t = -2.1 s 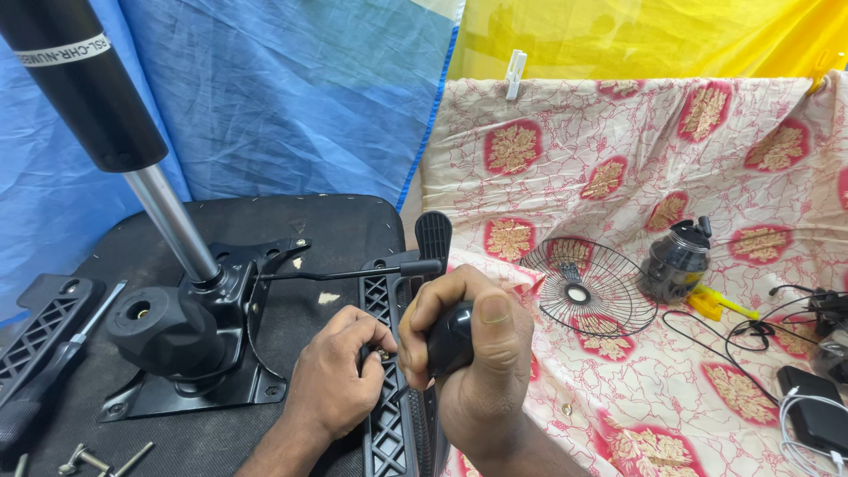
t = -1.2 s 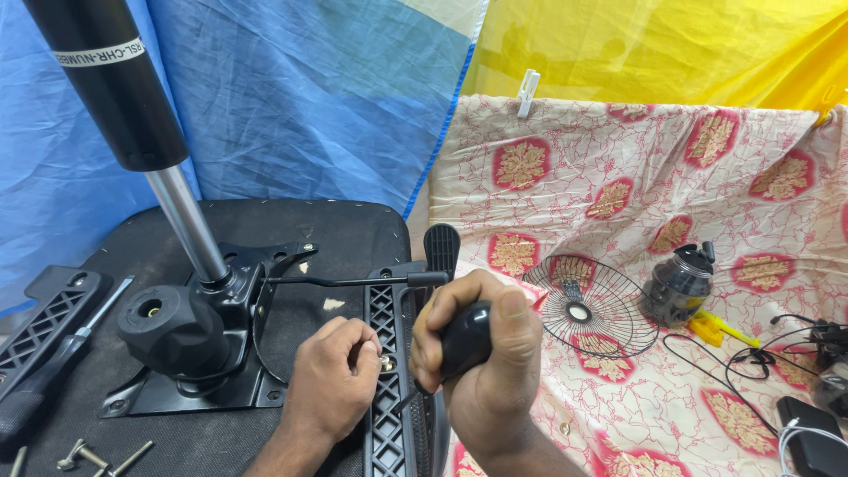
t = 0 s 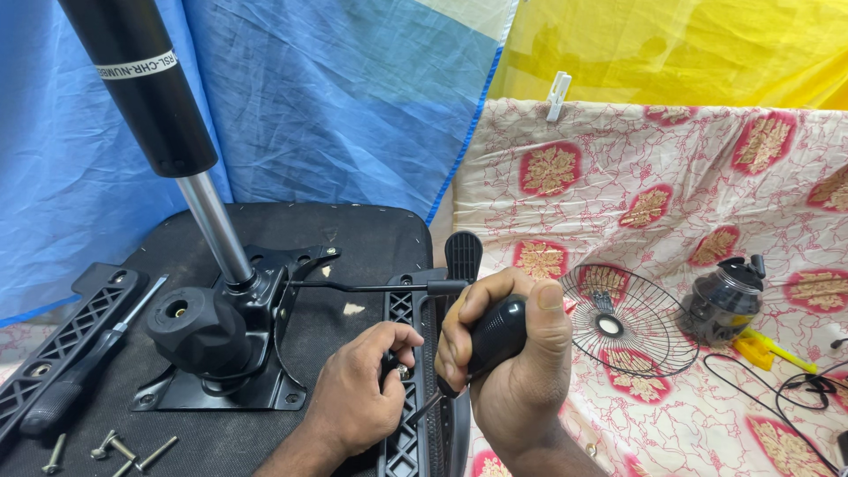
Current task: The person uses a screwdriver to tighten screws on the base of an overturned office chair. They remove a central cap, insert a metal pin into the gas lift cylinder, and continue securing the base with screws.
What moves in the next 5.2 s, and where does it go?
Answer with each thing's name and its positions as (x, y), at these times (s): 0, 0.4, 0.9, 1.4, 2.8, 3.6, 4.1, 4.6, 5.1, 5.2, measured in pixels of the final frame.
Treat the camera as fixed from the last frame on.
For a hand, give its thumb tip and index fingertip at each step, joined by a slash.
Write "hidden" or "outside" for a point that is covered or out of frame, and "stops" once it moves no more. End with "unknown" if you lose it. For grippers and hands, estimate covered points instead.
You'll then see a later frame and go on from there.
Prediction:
black-handled Phillips screwdriver: (490, 341) (494, 344) (490, 346) (488, 345) (397, 368) (362, 349) (355, 354) (477, 331) (531, 317) (535, 303)
metal bolt: (401, 372) (403, 370) (407, 372) hidden hidden (200, 432) (191, 428) stops
left hand: (392, 378)/(417, 337) (392, 376)/(402, 338) (411, 359)/(389, 367) (432, 365)/(380, 368) (321, 421)/(321, 395) (195, 465)/(170, 438) (240, 476)/(224, 460) (289, 475)/(279, 473) (412, 435)/(388, 389) (422, 433)/(392, 384)
right hand: (563, 289)/(480, 313) (568, 293)/(484, 314) (564, 299)/(480, 318) (560, 299)/(475, 317) (425, 313)/(390, 341) (379, 288)/(367, 314) (368, 304)/(359, 325) (552, 270)/(479, 298) (644, 270)/(529, 291) (641, 260)/(531, 277)

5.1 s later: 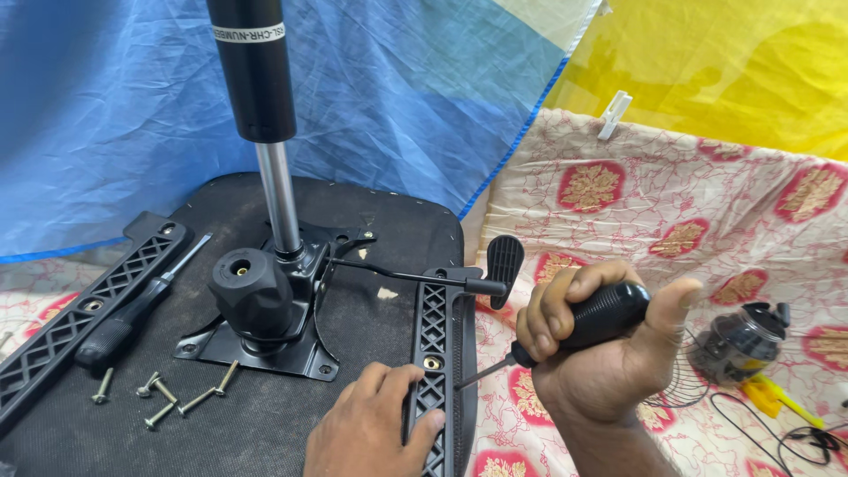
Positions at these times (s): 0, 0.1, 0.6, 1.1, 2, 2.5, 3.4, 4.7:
black-handled Phillips screwdriver: (583, 323) (588, 311) (559, 298) (562, 305) (557, 320) (494, 354) (118, 423) (91, 119)
left hand: (435, 418)/(414, 371) (445, 418)/(419, 366) (460, 406)/(435, 362) (487, 472)/(438, 354) (452, 452)/(424, 380) (390, 459)/(388, 407) (206, 453)/(226, 423) (149, 225)/(166, 227)
right hand: (711, 296)/(584, 298) (708, 285)/(587, 285) (644, 266)/(547, 285) (636, 282)/(543, 289) (625, 295)/(535, 306) (564, 328)/(481, 335) (173, 393)/(150, 383) (43, 105)/(107, 89)

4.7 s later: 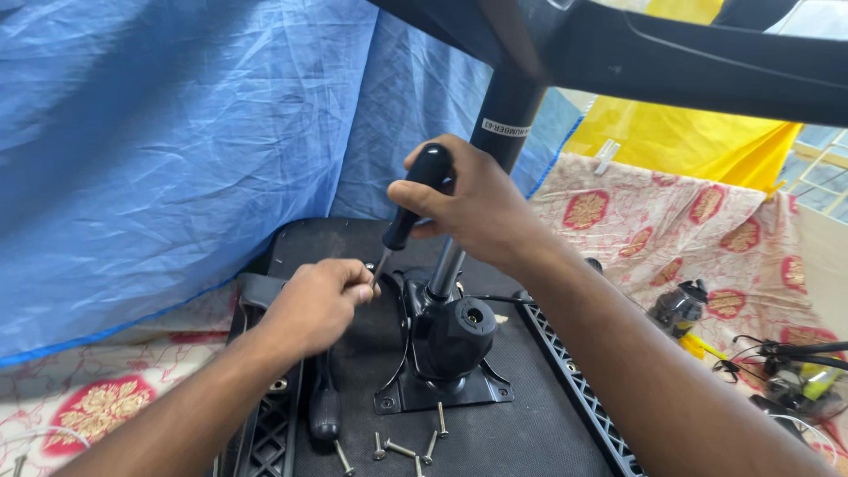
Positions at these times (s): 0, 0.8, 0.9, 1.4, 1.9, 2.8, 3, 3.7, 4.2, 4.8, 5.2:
black-handled Phillips screwdriver: (415, 199) (395, 175) (399, 182) (398, 188) (401, 190) (397, 193) (398, 194) (396, 195) (394, 197) (371, 214) (336, 359)
left hand: (368, 287)/(373, 287) (381, 238)/(379, 241) (380, 240)/(379, 243) (375, 254)/(375, 254) (371, 248)/(380, 252) (371, 255)/(380, 254) (372, 254)/(380, 253) (372, 251)/(382, 255) (377, 252)/(382, 253) (371, 254)/(383, 251) (333, 294)/(357, 295)
right hand: (392, 188)/(411, 170) (382, 167)/(400, 121) (385, 170)/(403, 126) (384, 176)/(399, 143) (384, 175)/(399, 141) (383, 166)/(397, 140) (387, 163)/(396, 144) (383, 160)/(391, 144) (387, 162)/(380, 156) (357, 215)/(347, 180) (338, 420)/(313, 403)

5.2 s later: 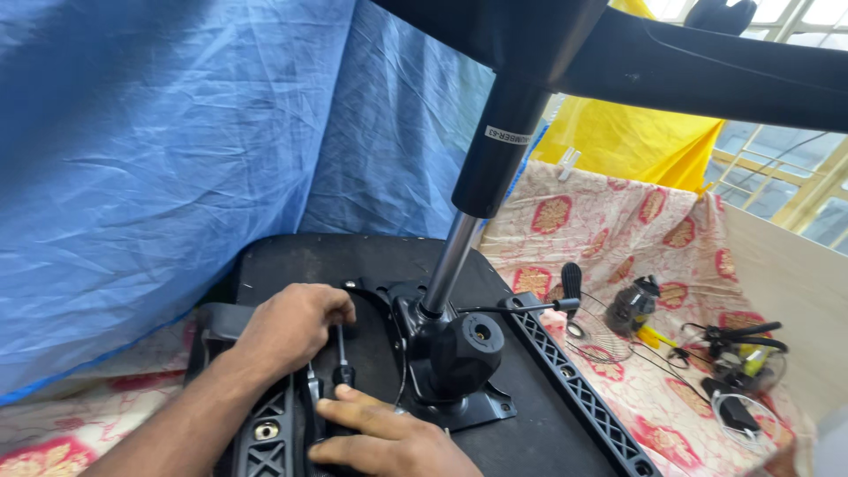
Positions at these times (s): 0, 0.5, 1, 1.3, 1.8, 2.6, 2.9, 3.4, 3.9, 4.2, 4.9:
black-handled Phillips screwdriver: (343, 395) (369, 359) stops
large black tension knob: (466, 350) (466, 350) (472, 350) (472, 347) (470, 352) (484, 350) stops
left hand: (322, 320)/(348, 317) (392, 326)/(399, 312) (425, 417)/(403, 317) (405, 411)/(408, 321) (437, 389)/(427, 300) (505, 379)/(494, 329) (507, 374)/(492, 329) (508, 373)/(488, 325) (504, 367)/(499, 311) (509, 356)/(477, 293) (501, 378)/(504, 346)
right hand: (358, 466)/(327, 451) (481, 392)/(524, 332) (434, 342)/(474, 309) (435, 352)/(467, 314) (446, 384)/(479, 307) (453, 393)/(486, 342) (456, 395)/(475, 358) (451, 396)/(466, 367) (442, 406)/(460, 367) (442, 398)/(459, 360) (427, 408)/(453, 361)

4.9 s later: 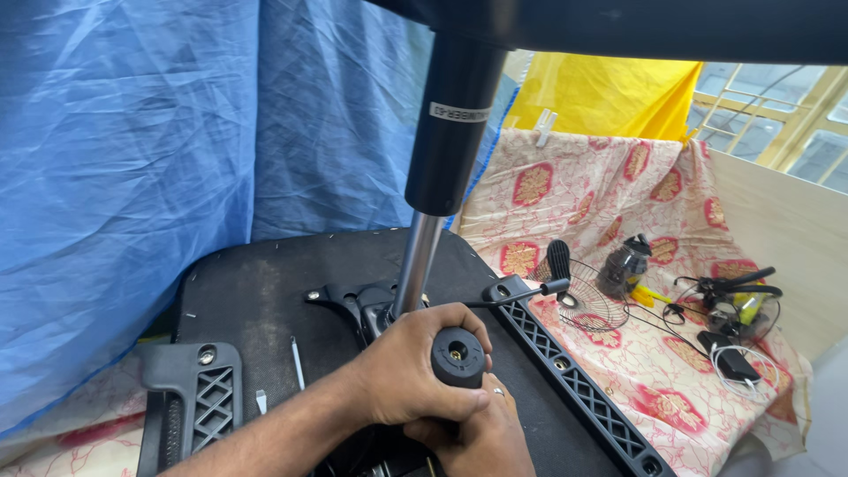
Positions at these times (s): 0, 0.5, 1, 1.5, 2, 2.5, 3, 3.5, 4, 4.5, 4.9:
large black tension knob: (456, 359) (455, 359) (437, 362) (452, 366) (449, 361) (456, 354) (450, 355) (449, 351) (452, 359) (450, 357) (451, 364)
left hand: (479, 402)/(481, 356) (502, 368)/(459, 327) (450, 318)/(468, 281) (433, 323)/(448, 319) (405, 280)/(412, 284) (440, 304)/(437, 304) (475, 284)/(482, 286) (452, 279)/(470, 301) (480, 293)/(485, 305) (466, 288)/(485, 315) (447, 296)/(469, 309)
right hand: (406, 431)/(429, 372) (432, 410)/(431, 368) (378, 401)/(448, 304) (413, 410)/(425, 324) (396, 387)/(442, 306) (427, 375)/(408, 305) (399, 371)/(426, 295) (415, 369)/(417, 288) (407, 380)/(423, 297) (419, 391)/(421, 296) (441, 417)/(419, 316)

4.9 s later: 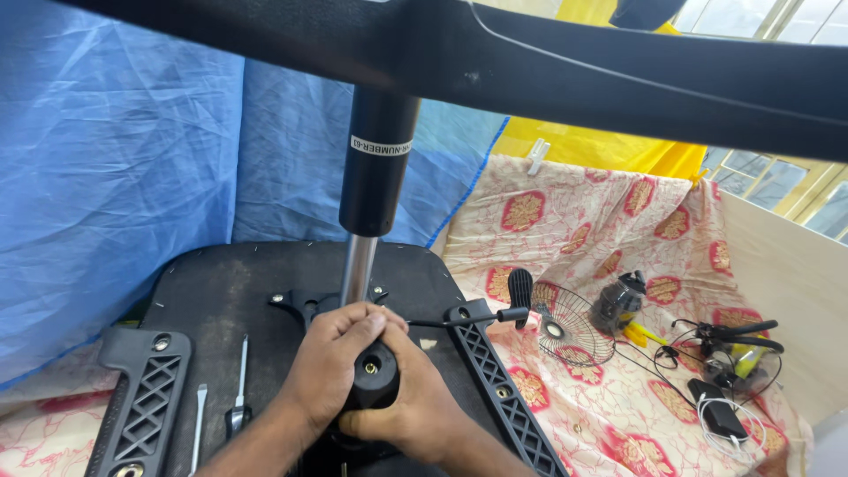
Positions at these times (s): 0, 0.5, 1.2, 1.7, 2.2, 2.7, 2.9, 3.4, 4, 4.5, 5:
large black tension knob: (372, 378) (377, 384) (380, 382) (382, 375) (379, 382) (383, 377) stops
left hand: (382, 314)/(405, 330) (407, 332)/(426, 347) (386, 327)/(400, 319) (404, 317)/(421, 334) (371, 319)/(395, 330) (418, 327)/(435, 329) (416, 326)/(426, 346) (386, 313)/(400, 321) (397, 304)/(418, 340) (398, 307)/(421, 318) (374, 316)/(406, 325)
right hand: (345, 424)/(354, 329) (333, 394)/(376, 341) (340, 408)/(366, 332) (340, 402)/(376, 342) (356, 431)/(356, 340) (338, 396)/(383, 331) (342, 411)/(378, 338) (368, 438)/(351, 337) (350, 430)/(363, 337) (352, 423)/(374, 322) (364, 427)/(357, 341)

